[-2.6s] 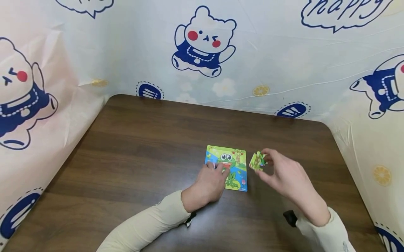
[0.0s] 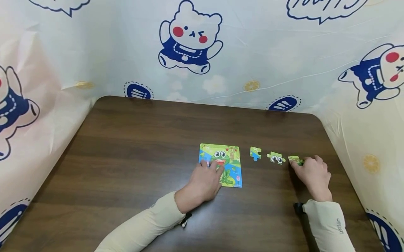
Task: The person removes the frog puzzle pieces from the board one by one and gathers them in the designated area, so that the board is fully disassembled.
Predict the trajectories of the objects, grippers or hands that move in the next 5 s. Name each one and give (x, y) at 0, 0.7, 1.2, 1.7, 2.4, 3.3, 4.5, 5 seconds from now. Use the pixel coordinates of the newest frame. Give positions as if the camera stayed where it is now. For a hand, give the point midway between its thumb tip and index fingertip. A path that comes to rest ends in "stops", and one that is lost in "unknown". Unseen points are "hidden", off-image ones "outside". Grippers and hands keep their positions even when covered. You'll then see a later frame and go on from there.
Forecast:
left hand: (216, 177) (217, 179) (219, 184) (222, 193) (223, 197) stops
right hand: (293, 163) (293, 152) (267, 134) (229, 134) (206, 145) (203, 152) (204, 156) (204, 157)

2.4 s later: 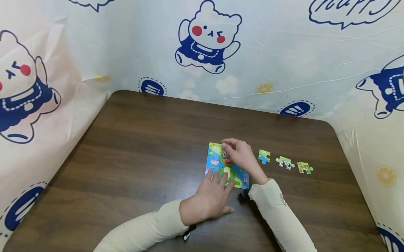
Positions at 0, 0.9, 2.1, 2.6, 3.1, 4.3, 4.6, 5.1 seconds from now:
blue puzzle piece with pink lotus: (215, 162) (215, 162) (215, 162) (215, 161) (218, 160) (260, 147) (276, 150) (275, 160)
right hand: (216, 144) (212, 151) (213, 155) (213, 156) (215, 151) (259, 138) (276, 141) (274, 150)

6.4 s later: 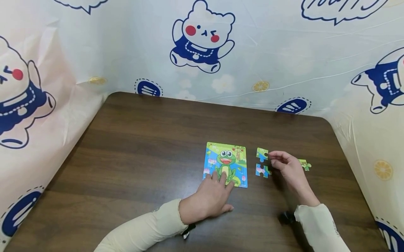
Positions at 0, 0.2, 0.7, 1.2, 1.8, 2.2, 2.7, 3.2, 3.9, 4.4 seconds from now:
right hand: (264, 158) (259, 154) (239, 150) (224, 147) (223, 149) (223, 149) (223, 151) (224, 153) stops

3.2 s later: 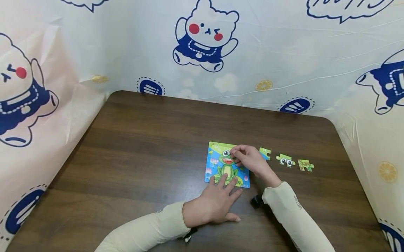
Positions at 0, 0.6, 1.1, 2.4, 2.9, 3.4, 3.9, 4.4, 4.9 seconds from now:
frog mouth puzzle piece: (228, 162) (228, 162) (228, 160) (238, 151) (253, 147) (282, 151) (299, 158) (303, 162) (295, 171)
right hand: (226, 152) (226, 153) (226, 155) (236, 141) (252, 136) (281, 142) (300, 147) (303, 151) (294, 160)

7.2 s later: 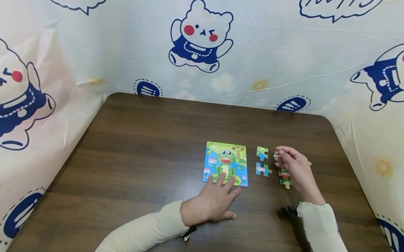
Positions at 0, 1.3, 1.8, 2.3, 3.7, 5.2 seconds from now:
blue and green edge puzzle piece: (240, 165) (240, 165) (240, 165) (239, 165) (238, 158) (302, 163)
right hand: (272, 150) (234, 151) (235, 157) (236, 159) (234, 148) (303, 159)

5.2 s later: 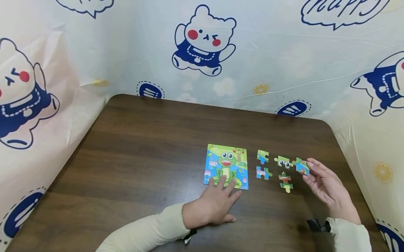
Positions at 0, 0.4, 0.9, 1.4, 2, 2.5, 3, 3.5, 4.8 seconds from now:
blue and green edge puzzle piece: (302, 167) (316, 172) (318, 177) (311, 181) (309, 189) stops
right hand: (303, 163) (319, 169) (322, 173) (313, 176) (307, 183) (315, 182) (288, 166) (236, 153) (210, 166)

